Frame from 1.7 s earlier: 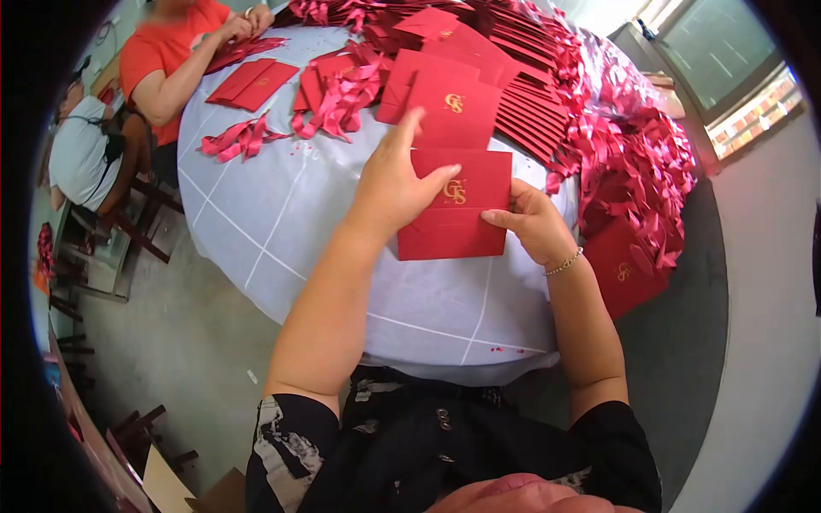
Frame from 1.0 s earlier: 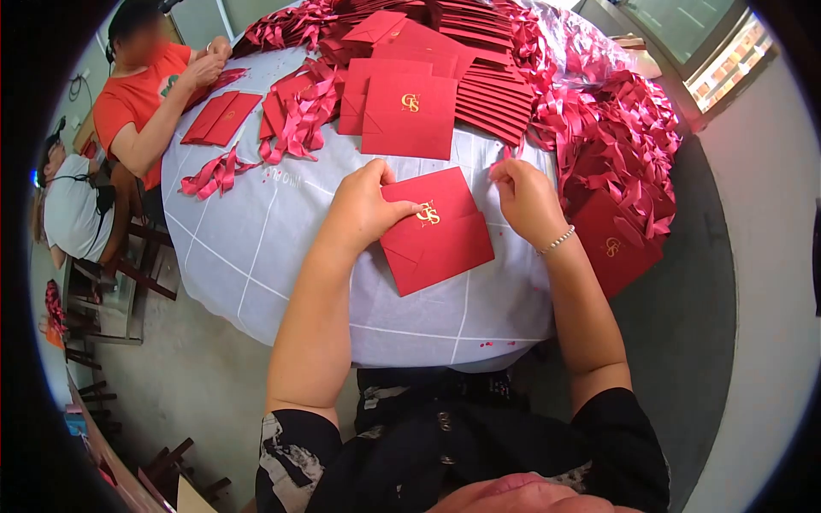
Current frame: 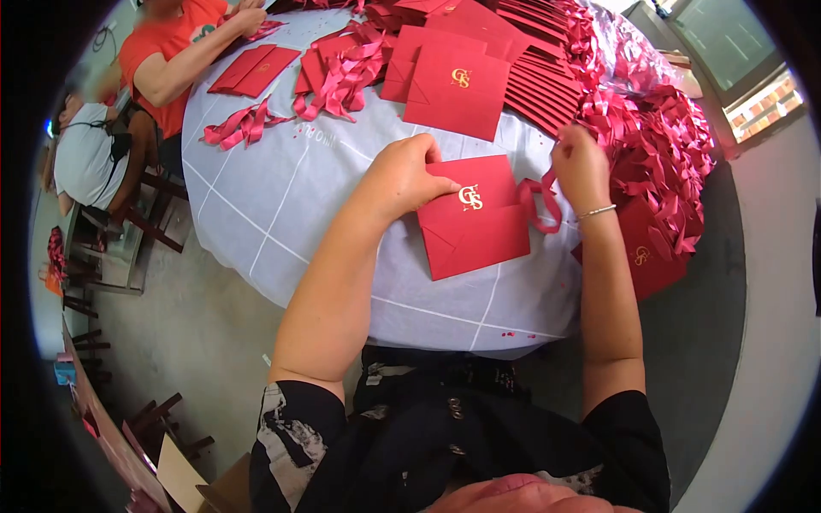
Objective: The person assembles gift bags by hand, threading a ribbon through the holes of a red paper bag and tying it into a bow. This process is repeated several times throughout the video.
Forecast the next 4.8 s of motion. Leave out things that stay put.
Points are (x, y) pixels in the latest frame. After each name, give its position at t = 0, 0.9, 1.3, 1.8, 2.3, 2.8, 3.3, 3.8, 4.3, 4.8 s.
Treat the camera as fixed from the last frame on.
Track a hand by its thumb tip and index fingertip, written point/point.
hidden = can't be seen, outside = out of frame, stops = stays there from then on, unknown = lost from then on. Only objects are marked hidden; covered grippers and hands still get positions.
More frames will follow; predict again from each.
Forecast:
red paper gift bag with gold logo: (472, 215) (483, 229) (480, 220) (479, 215) (483, 217) (489, 214) (501, 216) (512, 242) (490, 236) (481, 231)
pink satin ribbon: (540, 200) (483, 172) (480, 170) (468, 179) (547, 194) (545, 198) (487, 168) (523, 215) (475, 185) (513, 162)
left hand: (451, 187)/(427, 166) (470, 198)/(455, 175) (454, 193)/(449, 173) (456, 188)/(448, 175) (460, 188)/(447, 175) (457, 181)/(457, 170) (470, 182)/(474, 171) (490, 207)/(492, 197) (452, 187)/(441, 179) (450, 185)/(439, 180)
right hand: (560, 145)/(562, 136) (489, 173)/(482, 168) (486, 173)/(478, 160) (474, 183)/(472, 178) (477, 172)/(476, 171) (472, 177)/(474, 176) (493, 176)/(496, 156) (497, 184)/(509, 178) (485, 198)/(486, 185) (572, 142)/(579, 126)

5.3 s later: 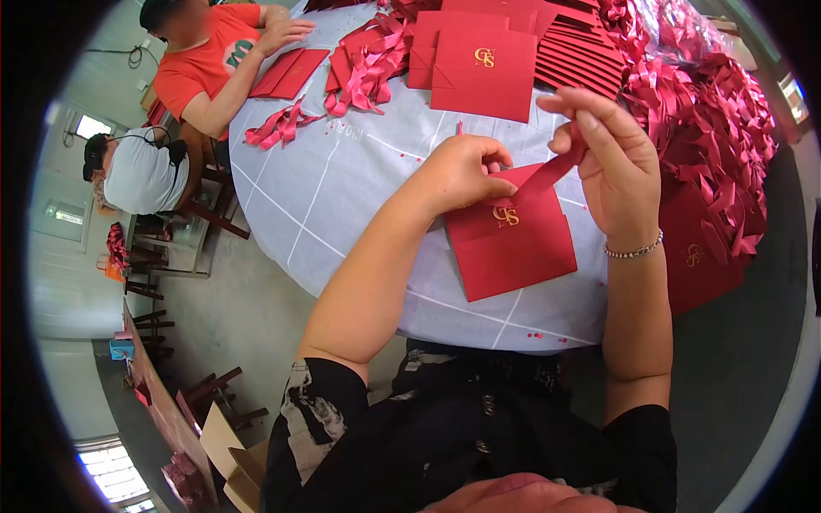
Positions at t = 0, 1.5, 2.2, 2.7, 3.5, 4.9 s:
red paper gift bag with gold logo: (509, 232) (502, 224) (502, 224) (512, 246) (526, 274) (529, 204)
pink satin ribbon: (544, 177) (517, 201) (514, 189) (543, 218) (540, 224) (460, 154)
left hand: (513, 193)/(502, 175) (497, 186)/(486, 173) (499, 177)/(495, 166) (515, 207)/(516, 194) (513, 256)/(523, 242) (424, 117)/(423, 106)
right hand: (585, 124)/(562, 83) (533, 168)/(532, 166) (523, 169)/(524, 166) (537, 177)/(536, 172) (555, 141)/(556, 133) (573, 121)/(600, 102)

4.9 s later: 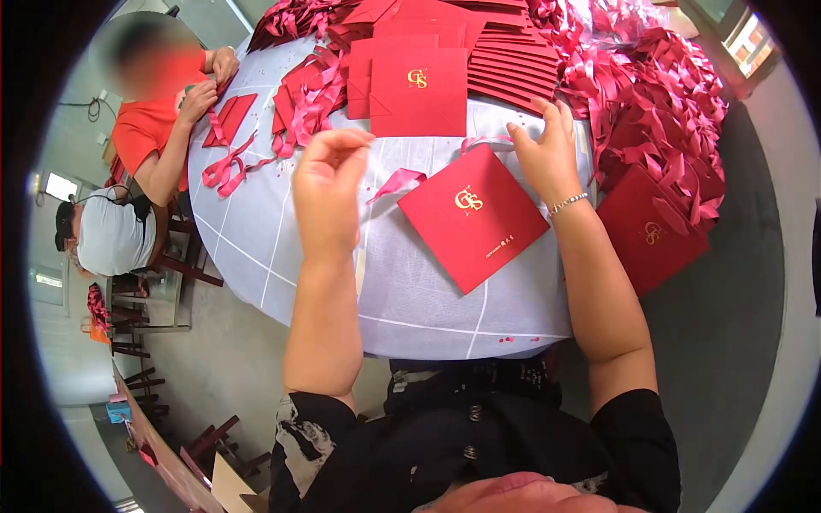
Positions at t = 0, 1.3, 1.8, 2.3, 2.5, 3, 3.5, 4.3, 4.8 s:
red paper gift bag with gold logo: (473, 217) (421, 214) (434, 215) (437, 214) (435, 215) (434, 221) (443, 231) (455, 228) (452, 223)
pink satin ribbon: (400, 181) (375, 212) (384, 212) (383, 202) (383, 196) (385, 189) (395, 191) (389, 191) (389, 187)
pink satin ribbon: hidden (471, 141) (486, 157) (489, 156) (491, 154) (472, 136) (475, 132) stops
left hand: (362, 152)/(359, 142) (395, 191)/(377, 182) (407, 197)/(390, 183) (408, 205)/(395, 184) (409, 205)/(397, 185) (412, 204)/(401, 186) (428, 213)/(419, 189) (426, 208)/(429, 186) (421, 198)/(422, 188)
right hand: (510, 127)/(535, 102) (487, 166)/(468, 156) (497, 152)/(485, 141) (504, 152)/(493, 147) (510, 142)/(503, 133) (439, 188)/(437, 183) (432, 179)/(432, 172) (446, 182)/(454, 178) (440, 187)/(446, 184)

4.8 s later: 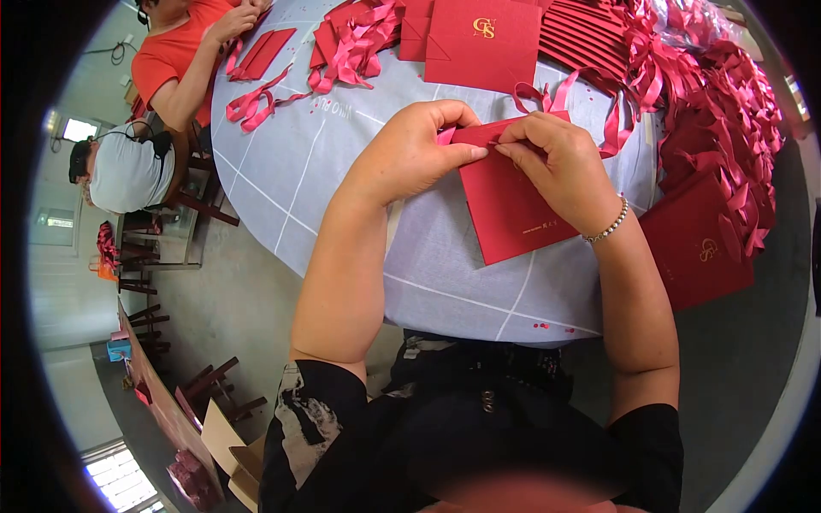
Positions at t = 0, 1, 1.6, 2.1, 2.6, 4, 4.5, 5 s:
red paper gift bag with gold logo: (518, 190) (529, 193) (545, 216) (532, 208) (494, 182) (506, 188) (503, 189) (497, 195)
pink satin ribbon: (446, 136) hidden (508, 141) (541, 103) (524, 96) (542, 101) (543, 100) (536, 108)
pink satin ribbon: (559, 95) (518, 135) (555, 199) (506, 131) (538, 131) (535, 140) (512, 161) (517, 187)
left hand: (480, 155)/(481, 144) (489, 158)/(494, 140) (511, 177)/(520, 166) (482, 164)/(476, 150) (446, 132)/(448, 112) (525, 178)/(522, 178) (492, 98)/(518, 146) (510, 155)/(514, 125)
right hand: (505, 147)/(512, 145) (526, 129)/(526, 112) (527, 154)/(534, 151) (521, 152)/(528, 133) (589, 149)/(594, 145) (554, 110)/(538, 116) (559, 123)/(545, 114) (534, 150)/(525, 145)

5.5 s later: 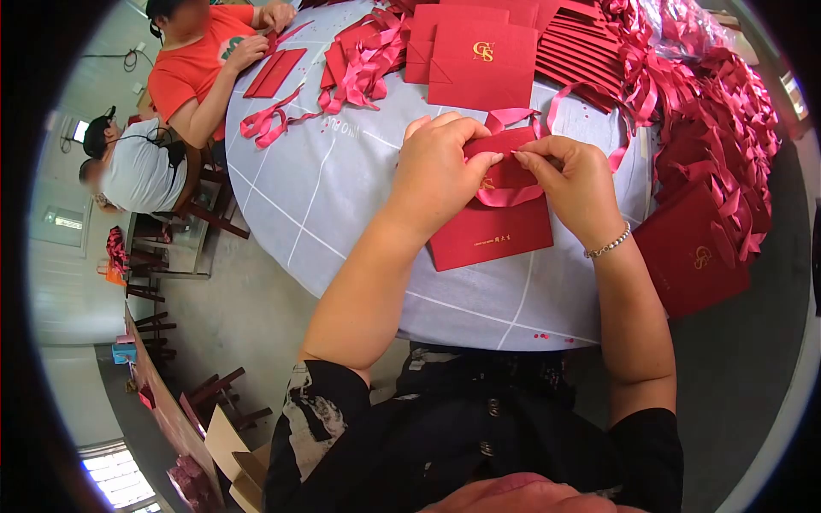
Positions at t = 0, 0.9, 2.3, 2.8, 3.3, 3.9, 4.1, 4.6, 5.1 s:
red paper gift bag with gold logo: (490, 203) (502, 213) (514, 252) (509, 257) (502, 260) (493, 244) (493, 245) (499, 257) (506, 228)
pink satin ribbon: (511, 118) (516, 121) (538, 174) (530, 179) (530, 171) (516, 164) (518, 160) (528, 154) (504, 129)
pink satin ribbon: (508, 196) (513, 211) (516, 254) (518, 246) (517, 242) (512, 219) (512, 222) (509, 203) (532, 167)
left hand: (495, 155)/(483, 139) (505, 160)/(501, 155) (515, 225)/(526, 217) (510, 227)/(519, 219) (520, 216)/(523, 212) (514, 195)/(510, 191) (515, 197)/(511, 193) (505, 177)/(504, 193) (509, 171)/(508, 157)
right hand: (521, 159)/(523, 156) (519, 155)/(524, 152) (546, 217)/(536, 208) (536, 151)/(513, 140) (531, 149)/(526, 160) (527, 162)/(541, 172) (527, 153)/(537, 169) (548, 131)/(564, 143) (520, 184)/(522, 151)

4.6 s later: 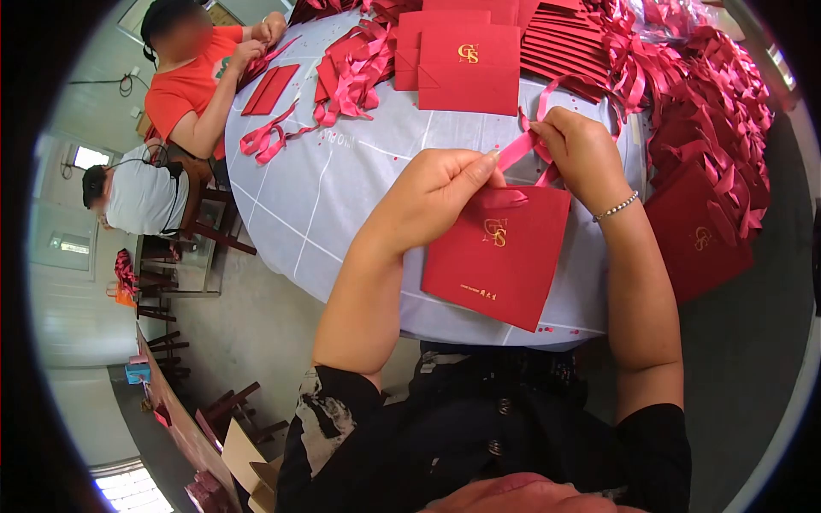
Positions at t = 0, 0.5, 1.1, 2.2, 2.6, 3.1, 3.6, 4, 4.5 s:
red paper gift bag with gold logo: (495, 253) (499, 223) (673, 240) (677, 228) (695, 203) (685, 201) (682, 175) (688, 187) (683, 191)
pink satin ribbon: (516, 150) (487, 127) (681, 173) (675, 167) (687, 143) (676, 142) (677, 114) (678, 134) (683, 129)
pink satin ribbon: (500, 199) (518, 162) (720, 202) (714, 194) (718, 172) (714, 164) (712, 144) (720, 161) (718, 158)
stack of red gift bags with ribbon handles: (702, 215) (702, 215) (702, 215) (707, 203) (716, 186) (702, 177) (698, 151) (702, 158) (695, 161)
pale blue checked tablecloth: (378, 199) (378, 199) (378, 199) (378, 199) (378, 199) (475, 196) (462, 203) (459, 205) (451, 206)
left hand: (494, 174)/(496, 189) (497, 167)/(495, 154) (499, 160)/(496, 149) (550, 203)/(549, 190) (637, 334)/(656, 279) (607, 354)/(612, 345) (618, 356)/(611, 347) (612, 349)/(606, 335) (598, 310)/(588, 293)
right hand: (535, 125)/(553, 136) (509, 180)/(509, 147) (718, 241)/(736, 214) (693, 241)/(726, 237) (716, 213)/(735, 214) (709, 207)/(722, 209) (704, 181)/(723, 182) (707, 199)/(747, 194) (715, 191)/(715, 187)

